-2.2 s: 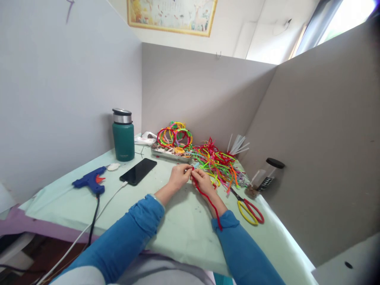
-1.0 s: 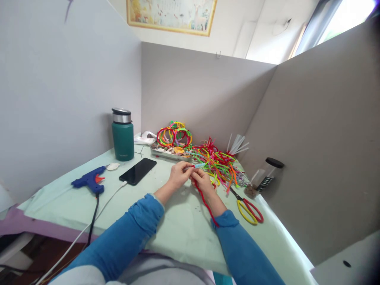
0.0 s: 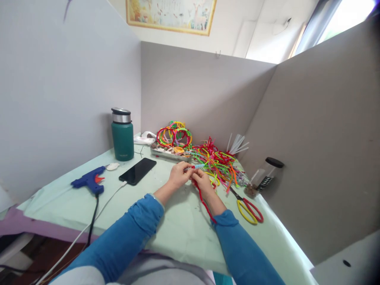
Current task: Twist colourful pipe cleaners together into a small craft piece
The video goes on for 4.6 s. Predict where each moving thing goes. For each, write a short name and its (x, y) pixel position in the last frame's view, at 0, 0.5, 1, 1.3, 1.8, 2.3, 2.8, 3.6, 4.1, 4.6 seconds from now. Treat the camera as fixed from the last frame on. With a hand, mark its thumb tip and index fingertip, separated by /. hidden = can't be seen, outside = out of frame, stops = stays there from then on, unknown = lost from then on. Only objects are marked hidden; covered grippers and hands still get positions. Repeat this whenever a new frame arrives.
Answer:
red pipe cleaner attached to a thin wire hoop: (202, 199) (201, 198) (201, 198) (198, 190) (195, 187) (195, 185) (197, 170) (193, 172) stops
left hand: (191, 169)/(193, 169) (190, 171)/(192, 169) (191, 171)/(192, 170) (187, 163)/(188, 165) (187, 163)/(188, 164) (194, 170)/(195, 168) (197, 172)/(199, 172) (191, 171)/(192, 171) stops
right hand: (191, 172)/(191, 174) (191, 173)/(191, 175) (191, 173)/(191, 175) (191, 172)/(191, 174) (193, 170)/(194, 172) (193, 170)/(192, 172) (196, 170)/(195, 166) (193, 172)/(193, 173) stops

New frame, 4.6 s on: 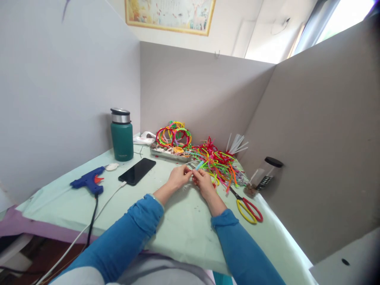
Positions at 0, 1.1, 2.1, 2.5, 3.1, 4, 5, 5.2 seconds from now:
red pipe cleaner attached to a thin wire hoop: (192, 172) (189, 162) (189, 158) (186, 156) (186, 152) (187, 153) stops
left hand: (192, 172)/(189, 174) (192, 167)/(188, 160) (191, 165)/(189, 157) (192, 169)/(190, 163) (193, 172)/(193, 172) stops

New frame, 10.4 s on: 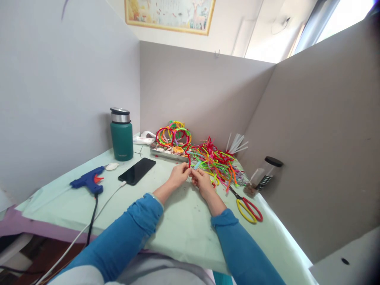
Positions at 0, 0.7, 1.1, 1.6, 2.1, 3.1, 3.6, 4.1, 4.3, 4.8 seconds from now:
red pipe cleaner attached to a thin wire hoop: (188, 154) (181, 152) (182, 150) (181, 150) (182, 150) (180, 150) (184, 149) (180, 150) (185, 149) (195, 150)

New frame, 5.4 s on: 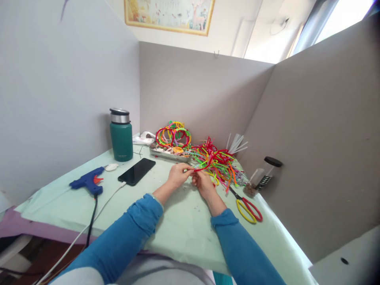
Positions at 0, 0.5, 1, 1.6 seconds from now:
red pipe cleaner attached to a thin wire hoop: (207, 163) (205, 161) (204, 198) (204, 196)

